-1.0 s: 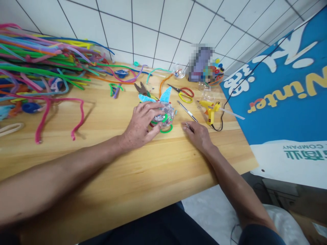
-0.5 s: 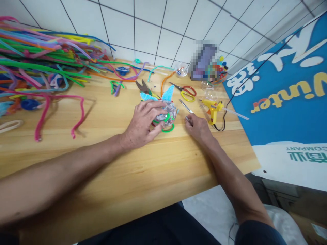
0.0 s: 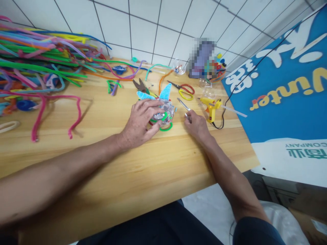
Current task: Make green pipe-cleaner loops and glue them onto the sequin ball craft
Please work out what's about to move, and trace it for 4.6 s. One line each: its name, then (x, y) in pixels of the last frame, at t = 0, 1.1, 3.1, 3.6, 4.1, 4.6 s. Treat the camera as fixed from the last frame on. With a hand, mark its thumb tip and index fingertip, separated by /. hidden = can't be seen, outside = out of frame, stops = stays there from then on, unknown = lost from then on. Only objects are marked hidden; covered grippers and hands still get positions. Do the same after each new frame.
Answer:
right hand: (185, 118)/(184, 118) (188, 111)/(185, 113) (193, 109)/(196, 115) (174, 121)/(175, 123) (170, 120)/(172, 121) (174, 119)/(176, 120)

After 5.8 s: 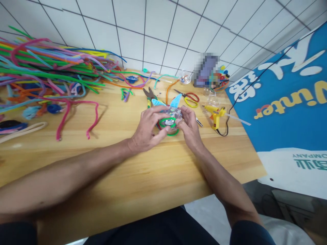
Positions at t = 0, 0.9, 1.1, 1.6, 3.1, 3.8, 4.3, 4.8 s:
left hand: (167, 127)/(169, 118) (169, 129)/(165, 108) (168, 129)/(164, 109) (173, 131)/(164, 114) (166, 128)/(172, 124) (168, 128)/(172, 121) (165, 120)/(157, 109) (169, 123)/(164, 112)
right hand: (174, 118)/(179, 108) (180, 119)/(182, 107) (179, 119)/(182, 108) (177, 121)/(181, 108) (173, 123)/(180, 109) (172, 123)/(179, 109) (170, 123)/(180, 109) (168, 127)/(179, 109)

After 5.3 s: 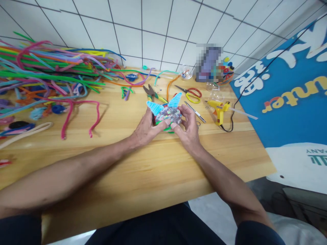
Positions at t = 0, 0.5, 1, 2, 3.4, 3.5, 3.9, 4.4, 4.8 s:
left hand: (171, 121)/(163, 109) (173, 129)/(165, 109) (172, 128)/(165, 109) (171, 126)/(159, 105) (168, 127)/(171, 122) stops
right hand: (170, 124)/(179, 106) (171, 123)/(180, 106) (173, 123)/(179, 106) (172, 121)/(179, 106) (180, 118)/(184, 111) (183, 116)/(184, 116) (183, 116)/(179, 119) (179, 120)/(180, 124) (183, 118)/(178, 120)

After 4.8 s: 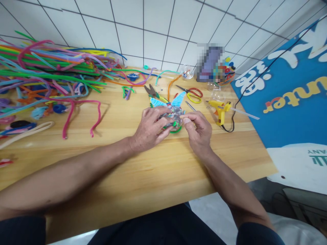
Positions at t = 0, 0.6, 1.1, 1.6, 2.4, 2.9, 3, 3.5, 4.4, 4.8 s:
left hand: (170, 127)/(174, 122) (171, 126)/(173, 122) (170, 127)/(173, 122) (170, 127)/(174, 122) (170, 127)/(174, 122) (171, 127)/(173, 123) (171, 126)/(173, 121) (169, 125)/(171, 117) (173, 131)/(165, 106) (175, 132)/(166, 106)
right hand: (184, 118)/(180, 120) (181, 125)/(183, 124) (178, 120)/(181, 124) (179, 121)/(181, 122) (177, 120)/(180, 120) (177, 120)/(186, 112) (175, 120)/(186, 110) (173, 120)/(179, 109) (175, 122)/(179, 108) (177, 121)/(180, 108)

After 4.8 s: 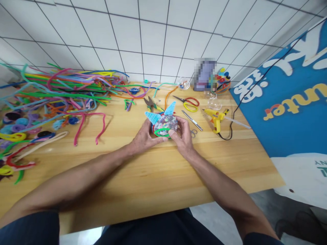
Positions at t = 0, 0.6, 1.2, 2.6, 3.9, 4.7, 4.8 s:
left hand: (168, 141)/(162, 116) (170, 138)/(163, 122) (165, 132)/(161, 117) (163, 130)/(160, 115) (160, 129)/(163, 116) (163, 130)/(164, 121) (163, 130)/(164, 122)
right hand: (169, 131)/(173, 118) (170, 130)/(175, 119) (167, 132)/(172, 118) (172, 129)/(171, 118) (168, 129)/(172, 119) (173, 125)/(175, 118) (173, 125)/(175, 118)

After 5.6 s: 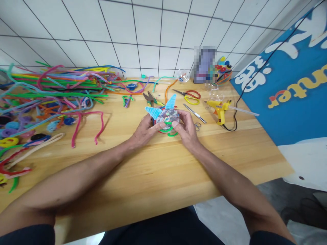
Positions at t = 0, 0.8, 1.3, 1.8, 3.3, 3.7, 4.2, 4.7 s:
left hand: (166, 125)/(166, 114) (169, 125)/(159, 110) (168, 124)/(161, 113) stops

